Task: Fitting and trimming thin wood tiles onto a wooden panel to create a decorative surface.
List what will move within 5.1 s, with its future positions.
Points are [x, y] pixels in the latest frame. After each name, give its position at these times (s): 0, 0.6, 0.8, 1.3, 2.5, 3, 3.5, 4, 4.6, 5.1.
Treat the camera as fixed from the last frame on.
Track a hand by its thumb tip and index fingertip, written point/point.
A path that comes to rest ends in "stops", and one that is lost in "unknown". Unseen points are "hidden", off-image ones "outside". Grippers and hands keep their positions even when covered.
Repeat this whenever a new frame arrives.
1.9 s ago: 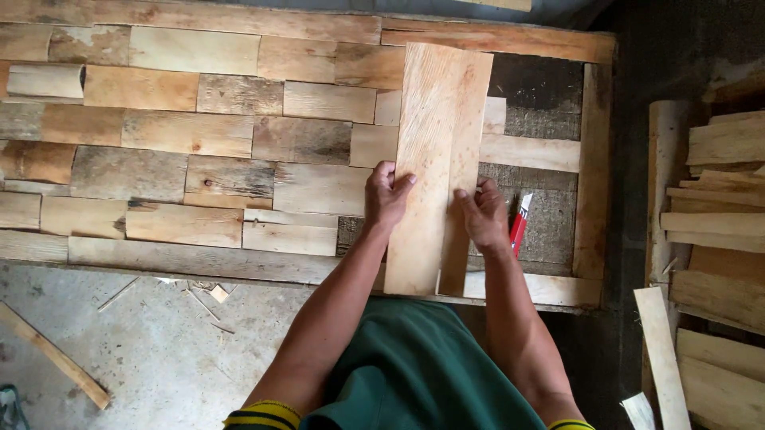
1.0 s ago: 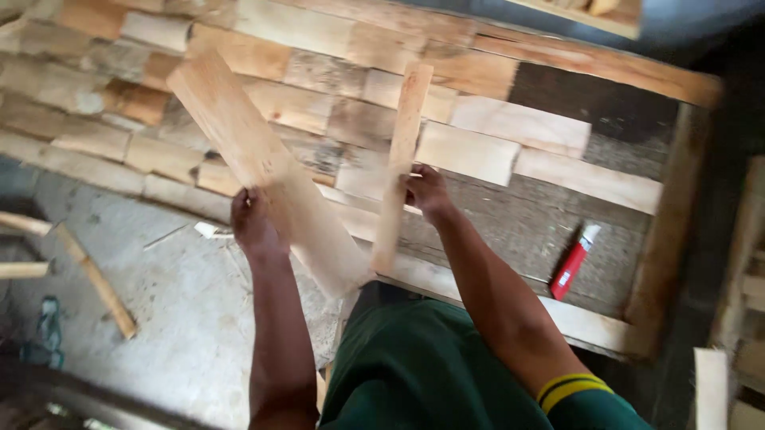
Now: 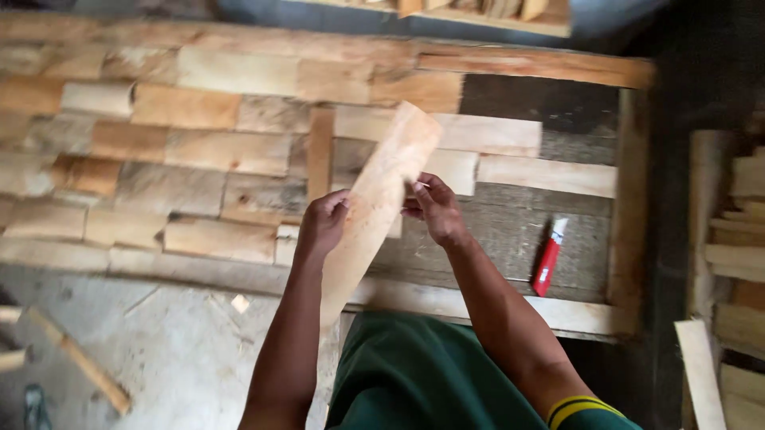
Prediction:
wide pale wood strip: [371, 209] [502, 126] [511, 112] [520, 98] [517, 107] [520, 113] [516, 112] [516, 113] [527, 97] [524, 99]
left hand: [345, 199]/[345, 192] [414, 121]/[397, 114] [420, 107]/[416, 104] [433, 82]/[432, 77] [446, 95]/[428, 74] [441, 100]/[430, 78] [447, 96]/[440, 75] [452, 105]/[454, 82] [452, 107]/[453, 90] [448, 102]/[453, 92]
right hand: [415, 182]/[410, 179] [556, 135]/[552, 141] [569, 125]/[589, 131] [626, 116]/[626, 119] [609, 131]/[618, 138] [609, 142]/[618, 147] [605, 147]/[617, 152] [603, 142]/[615, 148] [615, 187]/[611, 200] [544, 259]/[565, 260]

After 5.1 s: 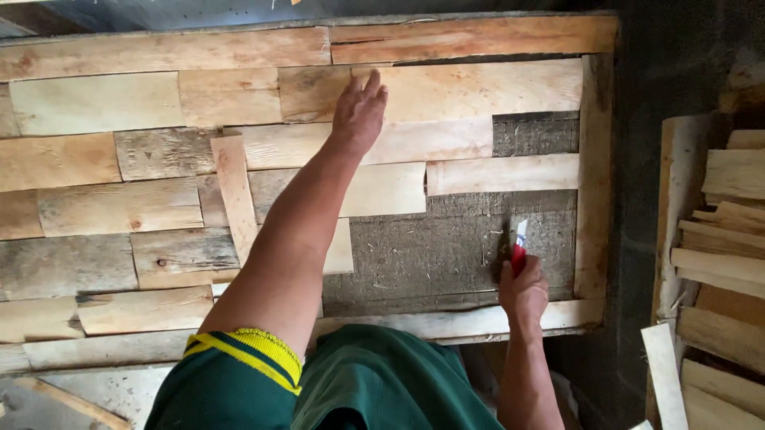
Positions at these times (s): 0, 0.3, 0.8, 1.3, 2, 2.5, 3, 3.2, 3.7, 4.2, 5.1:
red utility knife: [519, 253] [464, 185] [402, 99] [402, 98] [398, 92] [396, 99] [397, 112] [397, 117] [397, 130] [399, 135] [401, 93]
left hand: [379, 105]/[384, 88] [381, 108]/[387, 85] [378, 115]/[382, 109] [379, 117]/[381, 115] [385, 102]/[389, 87] [380, 102]/[388, 94] [379, 100]/[388, 84] [375, 99]/[385, 82] [392, 105]/[385, 81] [386, 105]/[385, 82] [380, 109]/[380, 107]
right hand: [503, 267]/[524, 264] [475, 190]/[474, 178] [408, 119]/[412, 88] [406, 118]/[416, 89] [405, 112]/[404, 82] [406, 115]/[401, 89] [405, 130]/[404, 101] [407, 133]/[407, 109] [409, 147]/[408, 123] [413, 153]/[411, 129] [414, 105]/[413, 80]

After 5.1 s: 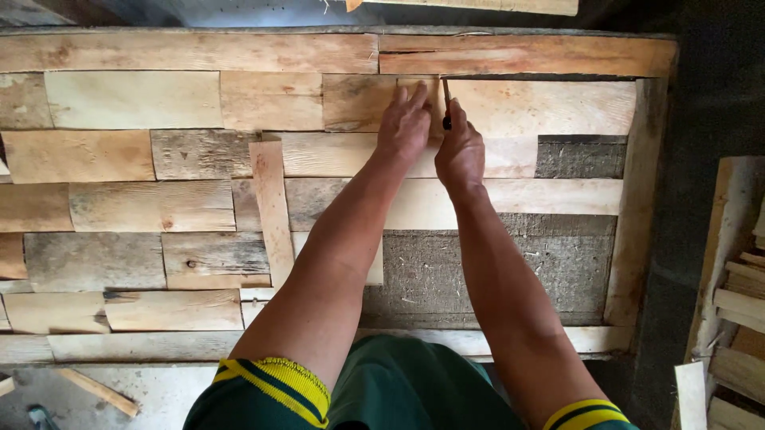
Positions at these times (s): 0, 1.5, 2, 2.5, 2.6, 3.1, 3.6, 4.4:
red utility knife: [447, 115] [448, 117] [445, 137] [445, 160] [447, 159] [443, 169] [457, 140] [447, 108]
left hand: [419, 126]/[419, 124] [423, 110]/[426, 89] [429, 101]/[422, 83] [419, 121]/[421, 101] [423, 121]/[424, 103] [428, 108]/[423, 96] [429, 104]/[425, 99] [424, 119]/[418, 126]
right hand: [456, 125]/[457, 100] [450, 132]/[446, 110] [448, 152]/[446, 128] [449, 174]/[448, 148] [452, 172]/[451, 146] [449, 180]/[446, 156] [460, 154]/[465, 126] [452, 126]/[454, 95]

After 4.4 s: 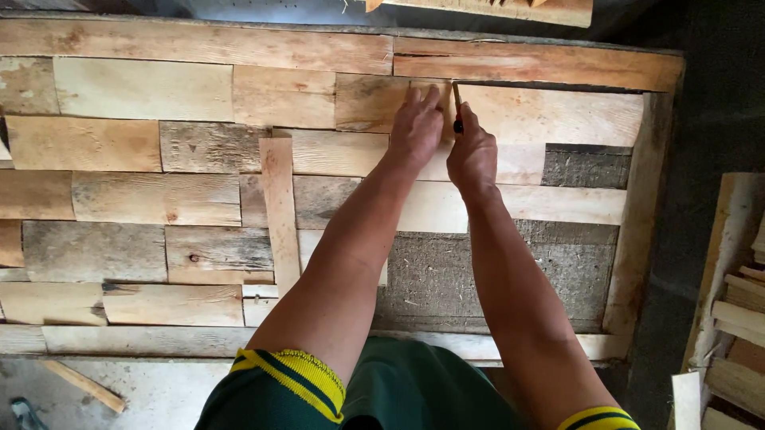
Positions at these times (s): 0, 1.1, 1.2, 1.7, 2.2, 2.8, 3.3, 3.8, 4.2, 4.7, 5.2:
wide pale wood strip: [528, 115] [525, 112] [529, 107] [529, 113] [541, 118] [529, 109] [520, 114] [486, 248] [500, 256] [550, 260] [517, 218]
red utility knife: [458, 118] [449, 161] [449, 158] [455, 175] [496, 284] [503, 283] [503, 283] [498, 277] stops
left hand: [434, 127]/[428, 134] [440, 125]/[432, 98] [434, 120]/[432, 102] [437, 114]/[433, 108] [438, 136]/[442, 104] [419, 105]/[396, 96] [413, 112]/[409, 113] [388, 272]/[388, 264] [390, 289]/[378, 273] [397, 299]/[376, 278] [418, 255]/[400, 229]
right hand: [462, 136]/[466, 105] [455, 176]/[451, 144] [456, 170]/[456, 146] [462, 189]/[460, 162] [509, 297]/[512, 286] [515, 296]/[525, 281] [519, 284]/[523, 271] [545, 265]/[515, 239] [506, 263]/[507, 254] [526, 273]/[532, 262] [511, 232]/[507, 221]

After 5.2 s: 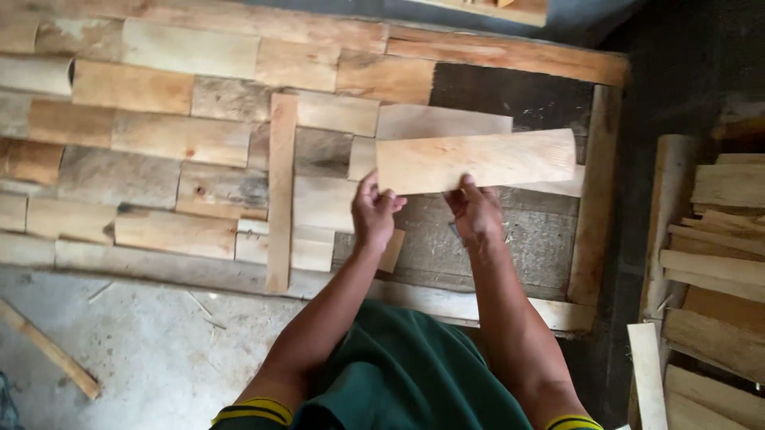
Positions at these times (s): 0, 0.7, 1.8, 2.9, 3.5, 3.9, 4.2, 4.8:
wide pale wood strip: [476, 161] [522, 85] [513, 79] stops
left hand: [391, 190]/[377, 170] [431, 89]/[429, 71] [422, 88]/[430, 76] [423, 86]/[433, 72] [420, 85]/[432, 72] [424, 74]/[440, 66] [424, 79]/[434, 69] [424, 78]/[435, 61]
right hand: [473, 178]/[470, 171] [559, 106]/[551, 112] [559, 97]/[569, 109] [589, 111]/[583, 76] [580, 113]/[580, 78] [570, 107]/[579, 81] [572, 103]/[579, 79] [567, 104]/[588, 70]

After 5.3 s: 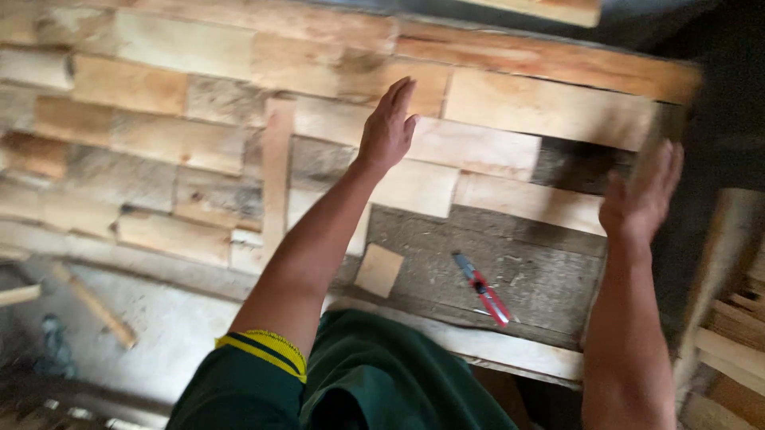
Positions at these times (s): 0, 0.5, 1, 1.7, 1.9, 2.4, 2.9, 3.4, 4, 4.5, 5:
narrow wood strip: [275, 188] [275, 188] [275, 188] [275, 188] [279, 197] [295, 200] [252, 197] [294, 231] [398, 234] [458, 171] [451, 201]
small square wood offcut: [379, 270] [379, 270] [379, 270] [379, 270] [380, 275] [394, 276] [407, 290] [400, 280] stops
left hand: [416, 117]/[411, 80] [274, 244]/[272, 239] [279, 265]/[263, 258] [294, 267]/[256, 247] [292, 268]/[253, 247] [286, 256]/[274, 240] [303, 249]/[296, 243] [340, 259]/[335, 257] [385, 267]/[398, 249] [445, 190]/[465, 179] [438, 223]/[445, 194]
right hand: [612, 172]/[665, 143] [492, 301]/[511, 284] [481, 309]/[490, 296] [412, 301]/[424, 276] [376, 303]/[392, 254] [388, 301]/[402, 255] [419, 289]/[423, 276] [400, 271]/[398, 269] [520, 253]/[515, 247] [537, 292]/[541, 288] [541, 312]/[567, 298]

